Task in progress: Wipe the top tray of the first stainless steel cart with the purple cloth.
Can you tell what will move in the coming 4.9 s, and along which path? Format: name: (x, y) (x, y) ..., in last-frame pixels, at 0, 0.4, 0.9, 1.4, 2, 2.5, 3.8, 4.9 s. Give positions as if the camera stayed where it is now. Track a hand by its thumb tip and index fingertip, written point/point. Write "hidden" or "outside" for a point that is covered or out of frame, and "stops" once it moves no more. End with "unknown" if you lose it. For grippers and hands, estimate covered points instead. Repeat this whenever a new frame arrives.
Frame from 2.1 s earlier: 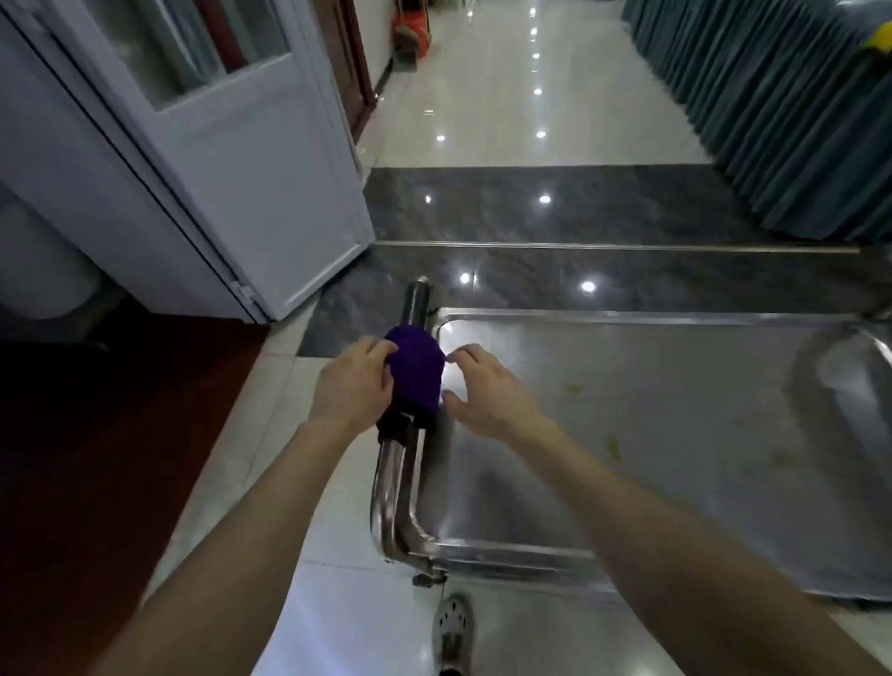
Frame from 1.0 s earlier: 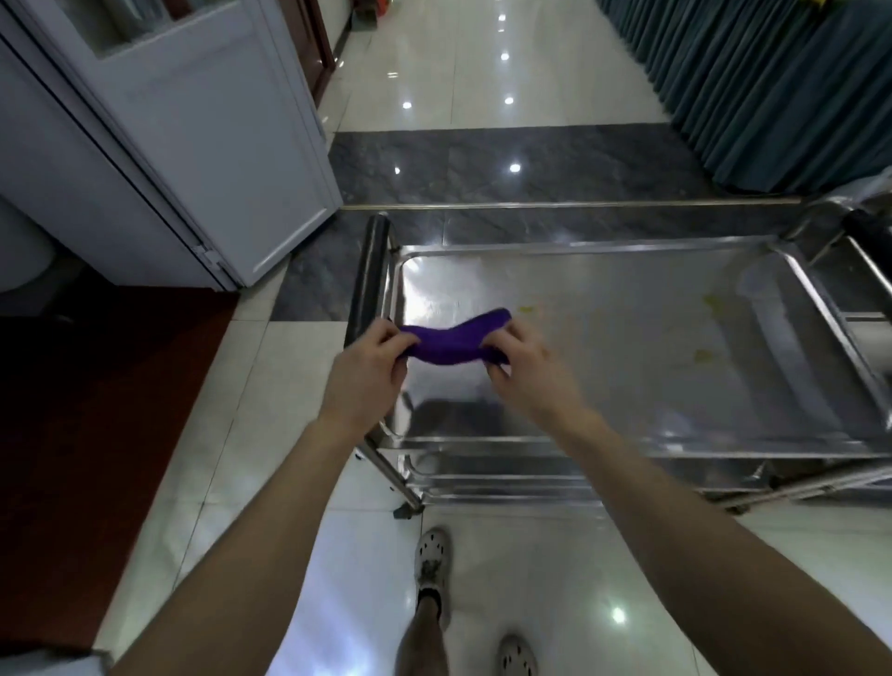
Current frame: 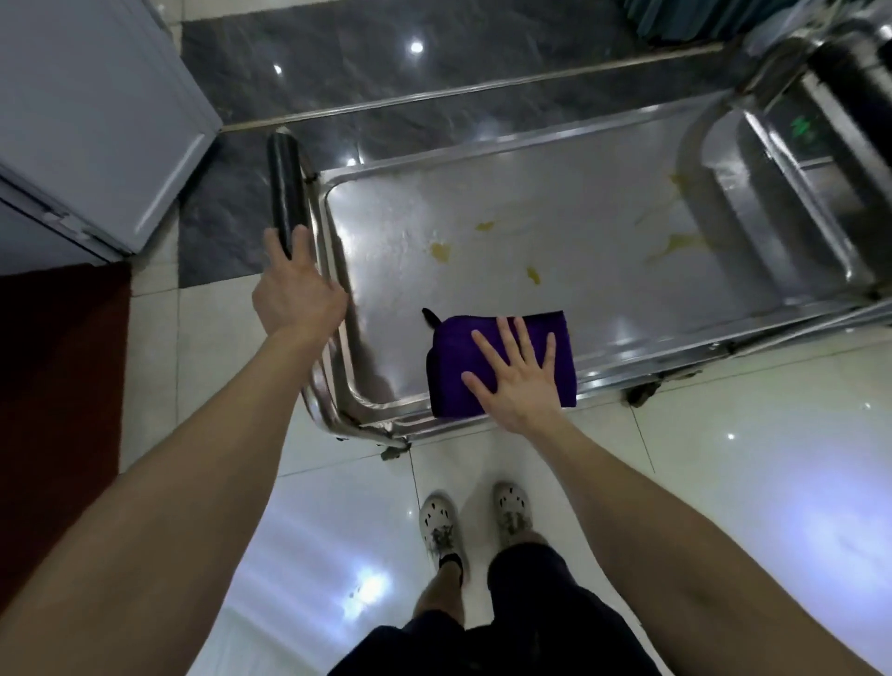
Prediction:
purple cloth: (500, 364) (509, 262) (420, 193) (422, 348) (395, 180) (398, 332) (370, 202) (546, 247)
left hand: (327, 284)/(299, 231) (318, 262)/(297, 230) (327, 259)/(304, 226) (329, 255)/(308, 220) (330, 258)/(308, 222) (325, 250)/(306, 218) (325, 256)/(301, 222) (322, 241)/(302, 208)
right hand: (469, 370)/(483, 327) (478, 267)/(491, 233) (389, 202)/(398, 175) (392, 369)/(391, 324) (356, 184)/(370, 157) (364, 355)/(363, 312) (339, 215)/(341, 186) (507, 242)/(534, 216)

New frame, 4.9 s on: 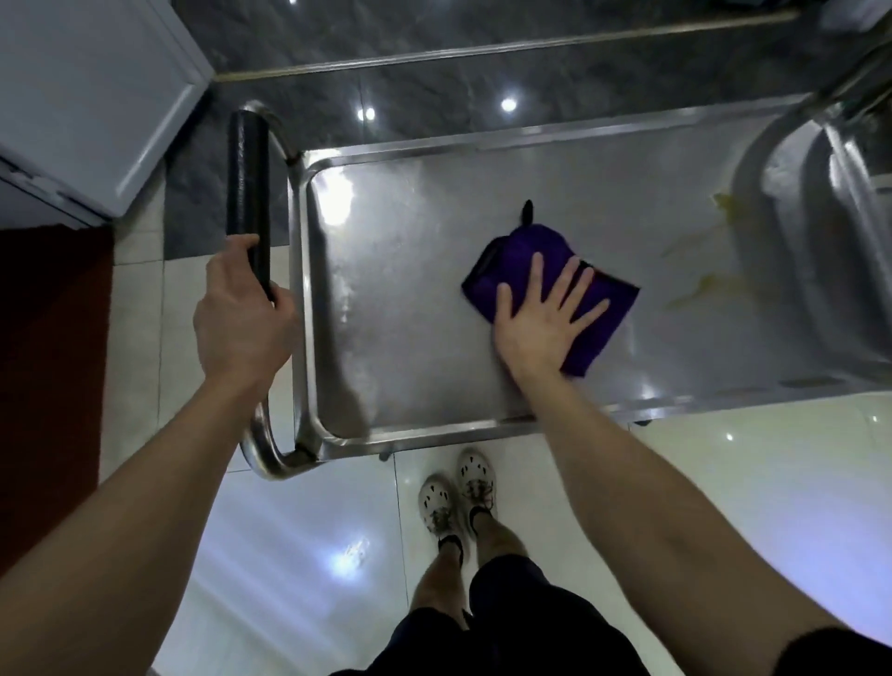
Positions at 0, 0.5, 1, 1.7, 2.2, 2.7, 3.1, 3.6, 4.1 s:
purple cloth: (549, 297) (584, 305) (403, 257) (606, 367) (728, 189) (566, 172) (762, 147) (667, 179) (590, 264)
left hand: (274, 285)/(250, 244) (279, 288)/(257, 245) (278, 281)/(253, 238) (499, 350)/(512, 264) (555, 358)/(520, 248) (549, 349)/(520, 245) (555, 352)/(523, 246) (560, 355)/(524, 246) (556, 361)/(520, 249)
right hand: (503, 287)/(539, 256) (544, 316)/(560, 272) (366, 278)/(375, 239) (568, 382)/(576, 332) (695, 186)/(712, 157) (544, 195)/(531, 160) (722, 133)/(750, 120) (640, 195)/(637, 158) (567, 294)/(554, 255)

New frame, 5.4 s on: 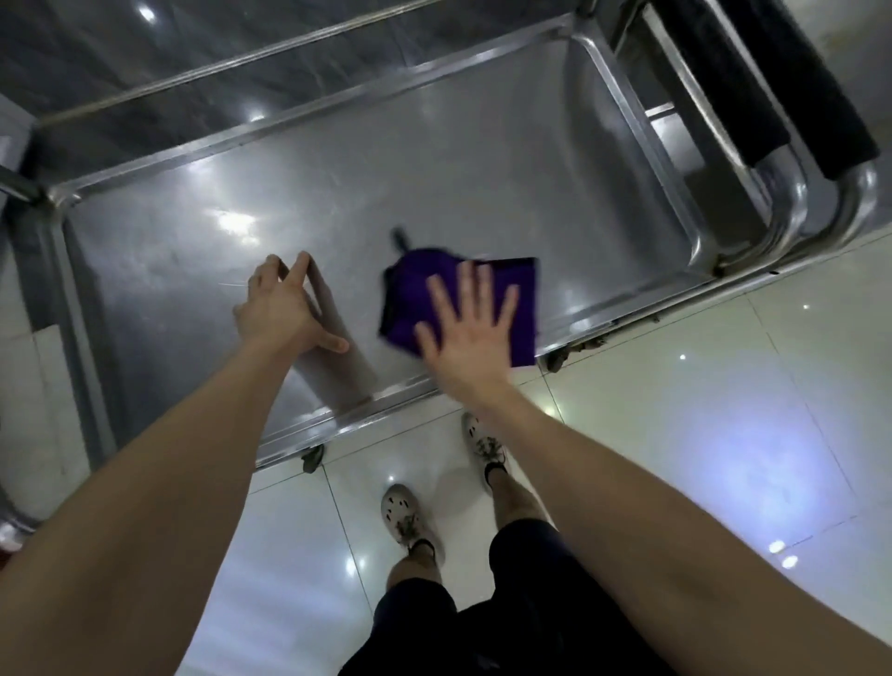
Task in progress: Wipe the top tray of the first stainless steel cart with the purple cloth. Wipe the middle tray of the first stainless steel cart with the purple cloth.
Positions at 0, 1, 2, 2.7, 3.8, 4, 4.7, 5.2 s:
purple cloth: (460, 308) (585, 134) (418, 190) (298, 356) (234, 421) (240, 420) (308, 547) (336, 556)
left hand: (351, 352)/(303, 254) (440, 293)/(418, 182) (312, 326)/(242, 257) (69, 336)/(69, 293) outside (160, 420)/(126, 404) (225, 576)/(227, 553) (268, 580)/(276, 562)
right hand: (423, 322)/(440, 276) (553, 154)/(558, 114) (388, 220)/(384, 175) (278, 402)/(257, 353) (227, 469)/(204, 406) (303, 465)/(260, 393) (365, 502)/(351, 493) (370, 518)/(377, 508)

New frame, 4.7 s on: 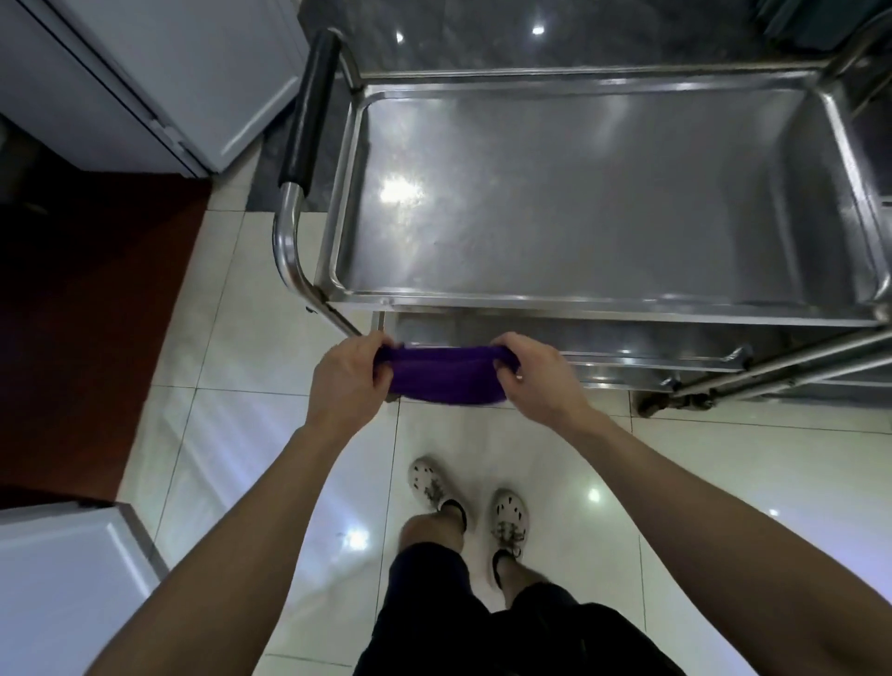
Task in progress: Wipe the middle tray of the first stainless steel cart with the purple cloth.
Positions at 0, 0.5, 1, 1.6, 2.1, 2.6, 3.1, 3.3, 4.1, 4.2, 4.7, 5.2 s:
purple cloth: (445, 374) (436, 419) (450, 326) (448, 335) (462, 300) (414, 310) (547, 311) (538, 297) (447, 319) (478, 320) (565, 297) (420, 310)
left hand: (382, 363)/(391, 347) (380, 410)/(388, 403) (402, 337)/(407, 329) (376, 326)/(358, 327) (365, 313)/(364, 331) (362, 317)/(364, 332) stops
right hand: (501, 362)/(492, 351) (478, 400)/(483, 400) (489, 324)/(498, 317) (424, 347)/(431, 317) (435, 307)/(448, 278) (391, 323)/(393, 297) (522, 315)/(534, 290) (511, 298)/(524, 274) (426, 331)/(426, 306) (456, 330)/(459, 304) (535, 297)/(555, 273) (399, 324)/(401, 297)

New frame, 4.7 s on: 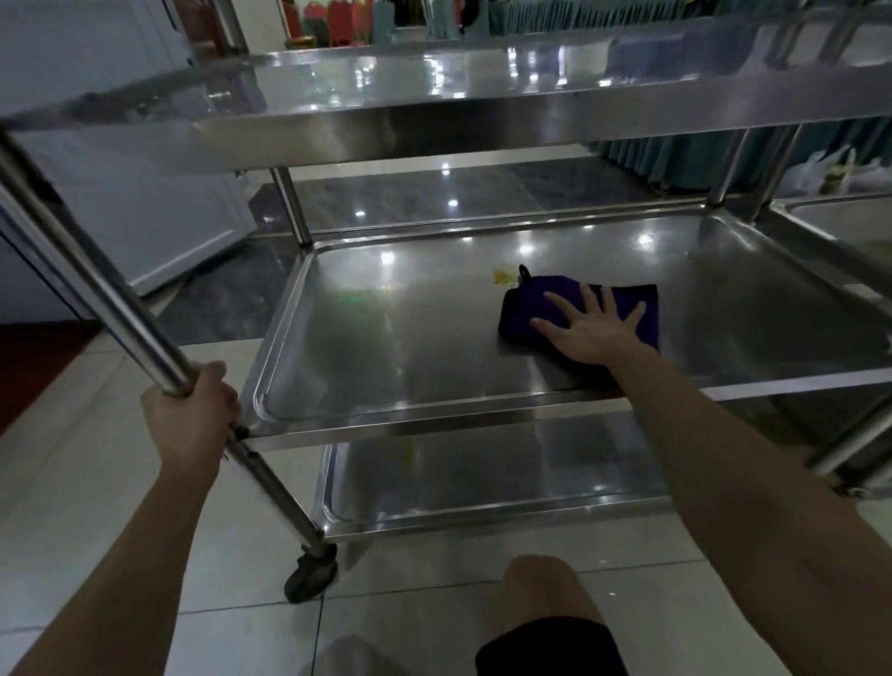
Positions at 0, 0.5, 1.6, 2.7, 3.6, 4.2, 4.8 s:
purple cloth: (578, 318) (346, 365) (376, 343) (557, 363) (751, 297) (669, 342) (652, 298)
left hand: (219, 366)/(219, 383) (226, 371)/(221, 388) (225, 372)/(228, 396) (451, 353)/(450, 352) (543, 332)/(520, 339) (525, 335)/(512, 334) (531, 329)/(517, 333)
right hand: (533, 319)/(551, 294) (305, 385)/(314, 349) (330, 360)/(352, 325) (524, 371)/(523, 338) (710, 303)/(710, 280) (658, 357)/(625, 328) (623, 306)/(614, 282)

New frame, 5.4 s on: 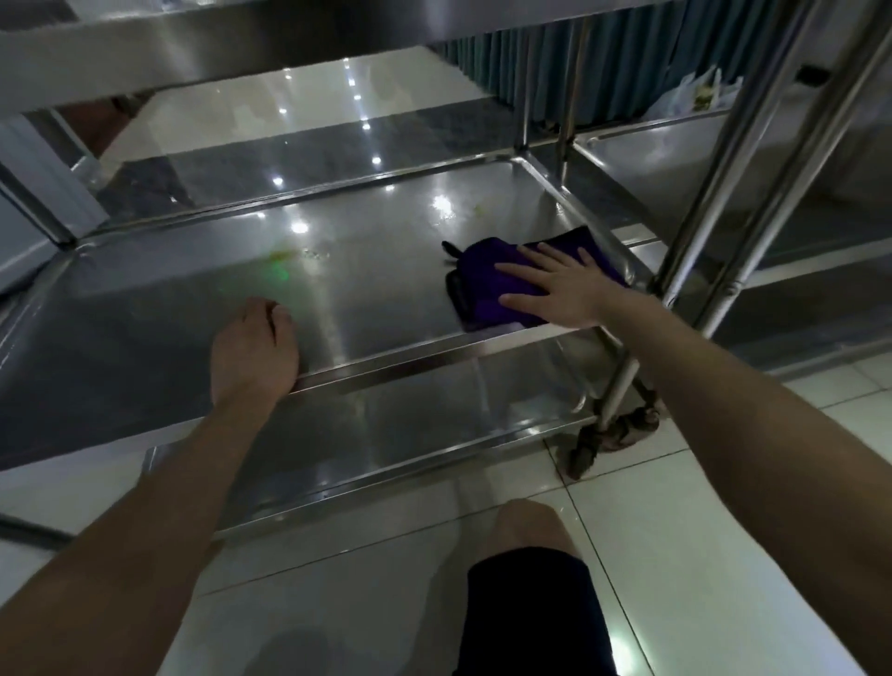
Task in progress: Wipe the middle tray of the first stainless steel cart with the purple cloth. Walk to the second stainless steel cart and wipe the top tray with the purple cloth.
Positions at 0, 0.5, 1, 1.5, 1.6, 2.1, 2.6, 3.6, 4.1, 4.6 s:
purple cloth: (532, 280) (416, 265) (370, 335) (322, 302) (277, 299) (204, 372) (226, 408) hidden hidden outside
left hand: (273, 307)/(273, 321) (282, 300)/(271, 310) (244, 308)/(246, 318) (134, 378)/(129, 381) (125, 376)/(127, 377) (108, 362)/(122, 361) (67, 425)/(85, 409) unknown
right hand: (504, 295)/(500, 263) (372, 282)/(383, 252) (336, 365)/(331, 329) (265, 321)/(294, 282) (216, 319)/(249, 280) (140, 419)/(169, 365) (214, 451)/(192, 405) unknown

